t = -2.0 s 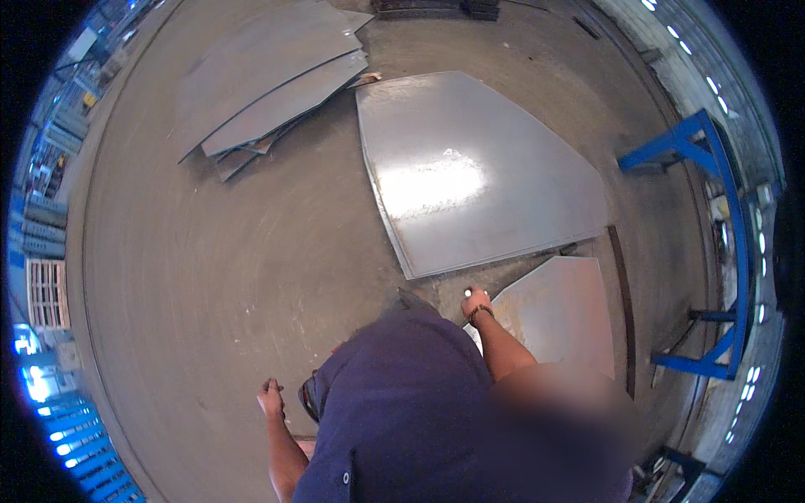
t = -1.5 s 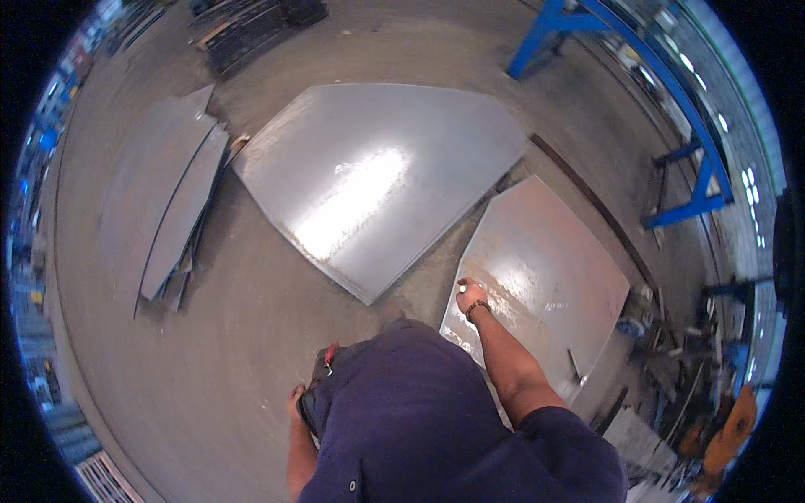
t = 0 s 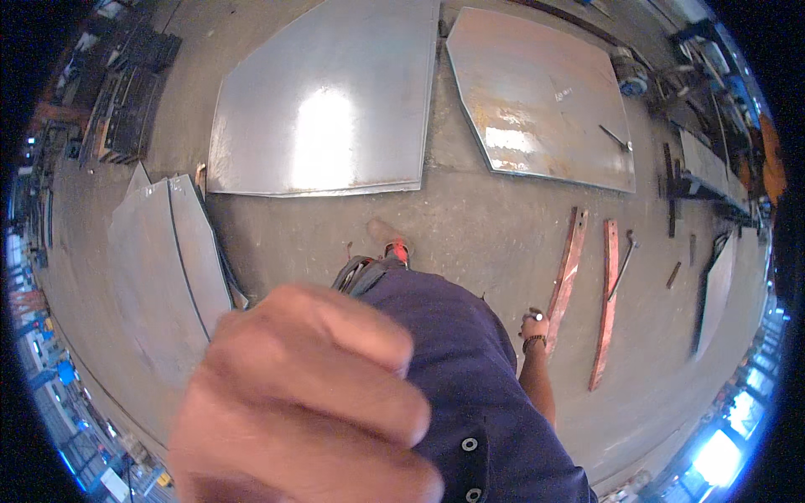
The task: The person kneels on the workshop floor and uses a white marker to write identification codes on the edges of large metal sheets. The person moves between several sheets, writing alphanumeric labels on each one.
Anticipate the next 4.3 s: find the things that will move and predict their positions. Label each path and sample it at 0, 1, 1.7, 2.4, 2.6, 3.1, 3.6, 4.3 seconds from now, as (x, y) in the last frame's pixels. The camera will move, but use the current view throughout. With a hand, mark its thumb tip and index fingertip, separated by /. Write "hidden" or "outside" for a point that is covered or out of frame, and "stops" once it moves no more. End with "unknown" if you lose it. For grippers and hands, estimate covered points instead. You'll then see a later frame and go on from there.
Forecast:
white paint marker: (537, 316) (509, 384) (489, 405) (483, 422) (482, 427) (480, 415) (473, 418) (472, 421)
small white marker cap: hidden hidden hidden (321, 424) (317, 420) (318, 429) (326, 429) (339, 437)
left hand: outside (430, 359)/(417, 347) (347, 458)/(348, 459) (318, 426)/(311, 420) (324, 423)/(315, 414) (322, 435)/(313, 424) (329, 434)/(320, 421) (341, 441)/(334, 432)
right hand: (524, 317)/(528, 311) (501, 387)/(503, 380) (484, 409)/(487, 401) (478, 424)/(482, 416) (478, 429)/(483, 422) (475, 419)/(479, 411) (470, 422)/(474, 414) (463, 423)/(471, 414)

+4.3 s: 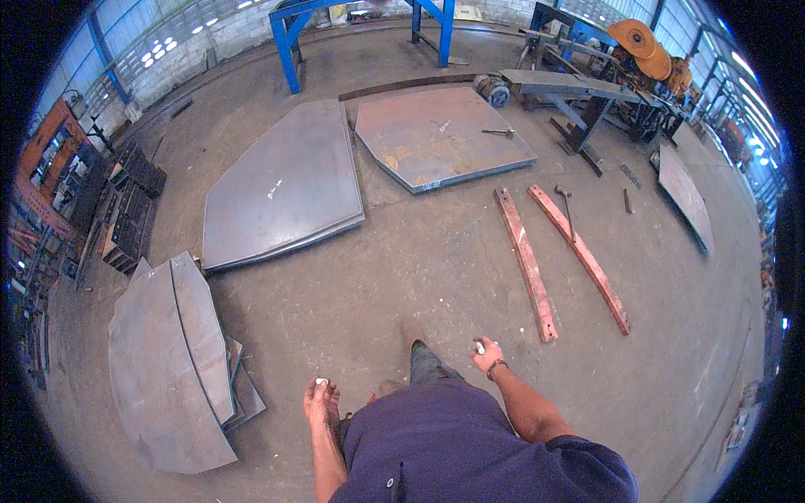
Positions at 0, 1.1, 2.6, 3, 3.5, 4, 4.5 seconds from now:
white paint marker: (479, 347) (388, 380) (378, 383) (381, 376) (378, 380) (384, 383) (395, 316)
small white marker cap: (321, 381) (342, 377) (351, 375) (350, 367) (348, 372) (354, 375) (354, 326)
left hand: (322, 382)/(315, 378) (345, 380)/(339, 369) (345, 373)/(355, 375) (353, 368)/(351, 358) (351, 374)/(353, 367) (357, 374)/(360, 371) (359, 323)/(361, 323)
right hand: (470, 351)/(474, 341) (371, 386)/(365, 380) (380, 390)/(373, 375) (378, 385)/(368, 368) (376, 388)/(364, 373) (374, 390)/(365, 374) (383, 324)/(382, 315)

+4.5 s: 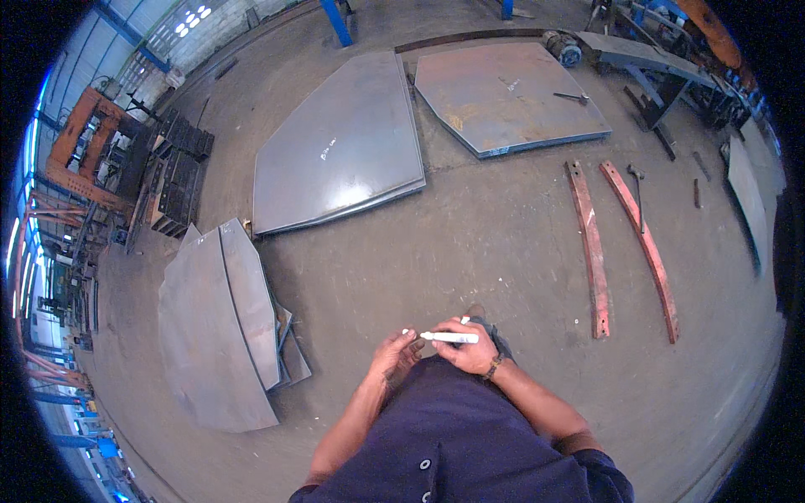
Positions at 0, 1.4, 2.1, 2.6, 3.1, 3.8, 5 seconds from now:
white paint marker: (450, 337) (459, 181) (525, 155) (512, 171) (421, 211) (385, 289) (403, 244)
left hand: (411, 332)/(414, 328) (368, 153)/(369, 163) (415, 118)/(407, 119) (398, 115)/(402, 121) (364, 125)/(366, 126) (379, 153)/(383, 153) (430, 176)/(434, 178)
right hand: (435, 346)/(436, 333) (441, 182)/(447, 176) (511, 146)/(514, 148) (502, 158)/(506, 162) (418, 195)/(420, 200) (391, 275)/(387, 274) (411, 239)/(410, 241)

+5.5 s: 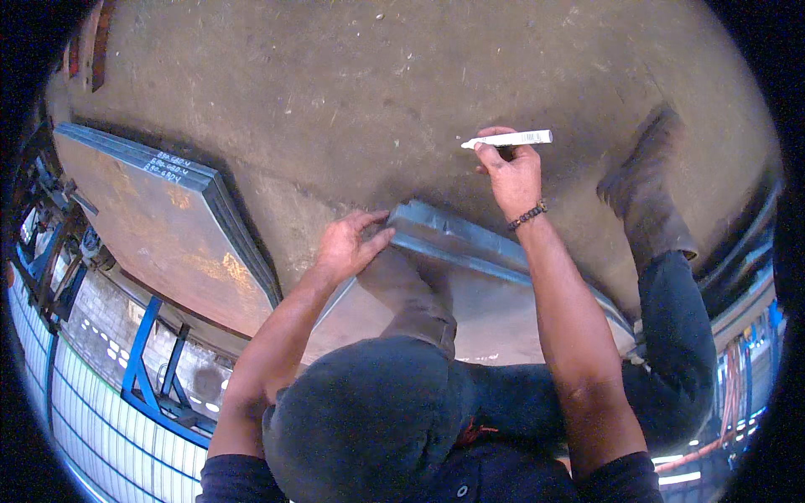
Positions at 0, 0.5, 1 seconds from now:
white paint marker: (508, 140) (471, 226) (457, 220)
left hand: (389, 230)/(380, 216) (371, 236)/(370, 238) (369, 236)/(375, 235)
right hand: (479, 147)/(479, 140) (445, 236)/(446, 224) (432, 231)/(436, 219)

